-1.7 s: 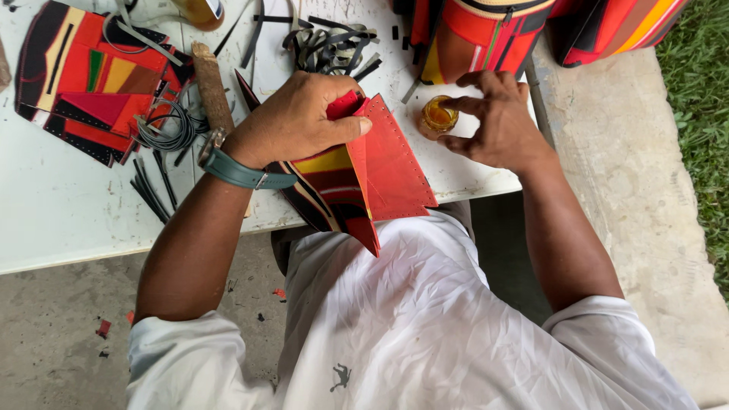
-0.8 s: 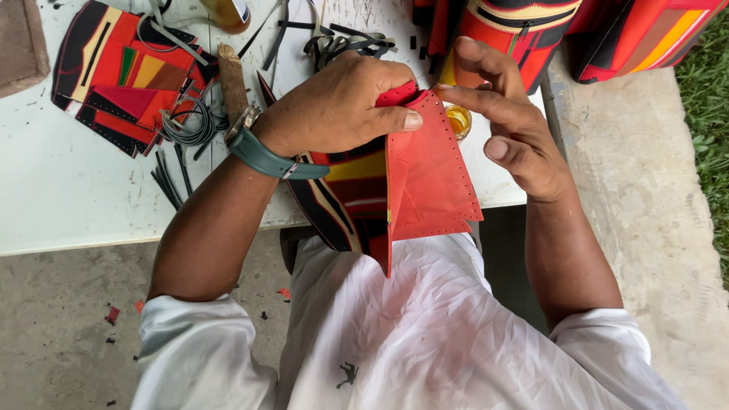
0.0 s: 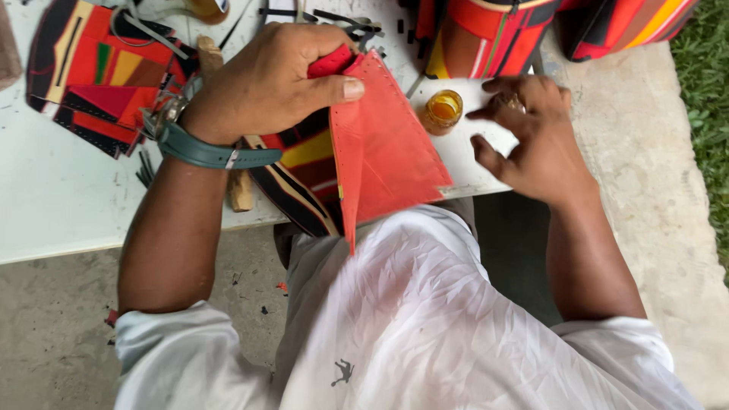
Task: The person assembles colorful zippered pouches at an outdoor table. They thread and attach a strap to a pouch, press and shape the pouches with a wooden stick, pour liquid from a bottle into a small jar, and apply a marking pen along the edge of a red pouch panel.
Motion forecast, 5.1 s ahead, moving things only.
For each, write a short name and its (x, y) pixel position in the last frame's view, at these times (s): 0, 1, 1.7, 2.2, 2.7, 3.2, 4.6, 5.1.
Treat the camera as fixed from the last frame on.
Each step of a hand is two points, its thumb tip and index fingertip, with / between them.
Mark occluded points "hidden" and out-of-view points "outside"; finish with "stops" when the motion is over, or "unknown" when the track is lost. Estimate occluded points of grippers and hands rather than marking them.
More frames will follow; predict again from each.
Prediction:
multicolored patchwork pouch panel with red backing: (347, 154) (354, 162) (366, 155) (327, 155) (345, 160) (370, 154) (346, 133) (329, 127)
left hand: (363, 88)/(333, 67) (381, 100)/(350, 77) (396, 88)/(361, 62) (351, 101)/(324, 73) (371, 101)/(344, 73) (403, 91)/(375, 64) (363, 65)/(321, 43) unknown
right hand: (474, 145)/(466, 117) (490, 156)/(476, 122) (480, 164)/(450, 123) (444, 142)/(447, 113) (483, 159)/(468, 131) (482, 145)/(442, 92) (467, 152)/(435, 98) (462, 174)/(428, 116)

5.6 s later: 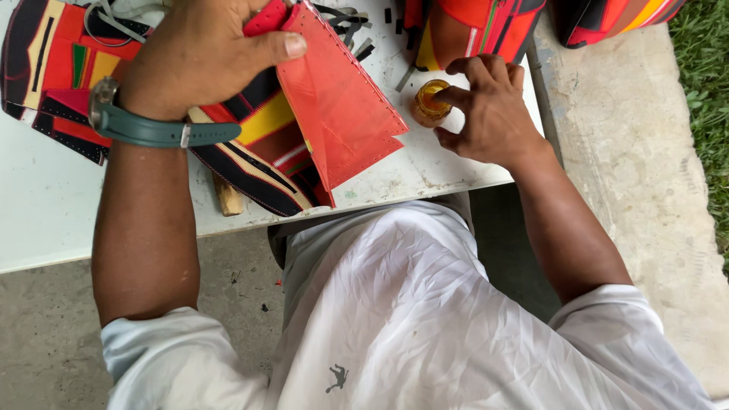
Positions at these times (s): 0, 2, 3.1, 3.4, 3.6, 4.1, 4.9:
multicolored patchwork pouch panel with red backing: (302, 116) (300, 113) (328, 116) (321, 115) (325, 114) (336, 123) (347, 112)
left hand: (296, 47)/(274, 12) (294, 42)/(280, 3) (322, 30)/outside (310, 26)/outside (325, 53)/(291, 41) (370, 78)/(327, 21) (369, 90)/(341, 56)
right hand: (443, 134)/(440, 100) (437, 130)/(438, 101) (460, 159)/(432, 108) (462, 152)/(440, 115) (457, 148)/(465, 100) (396, 109)/(415, 17) (406, 127)/(412, 27)

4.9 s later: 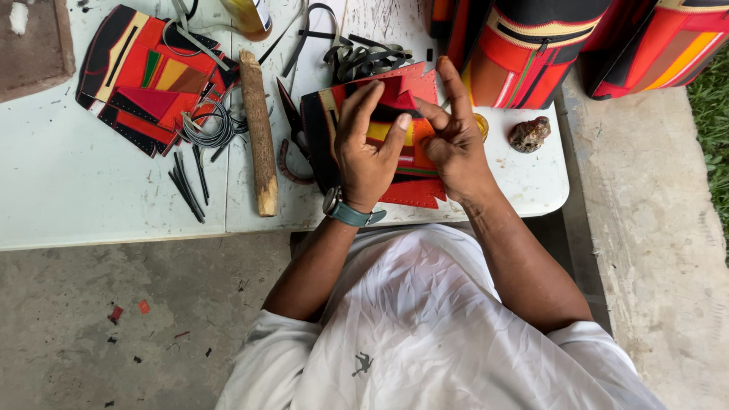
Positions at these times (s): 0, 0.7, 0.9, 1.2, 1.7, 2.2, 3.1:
multicolored patchwork pouch panel with red backing: (378, 137) (377, 149) (378, 151) (365, 145) (368, 150) (371, 152) (387, 156)
left hand: (402, 119)/(381, 86) (399, 118)/(388, 101) (399, 121)/(391, 104) (387, 120)/(382, 108) (399, 130)/(396, 115) (401, 128)/(399, 110) (418, 124)/(416, 111)
right hand: (432, 156)/(447, 69) (415, 119)/(431, 64) (413, 125)/(430, 64) (485, 134)/(481, 105) (458, 163)/(469, 139) (465, 164)/(471, 137) (442, 160)/(434, 118)

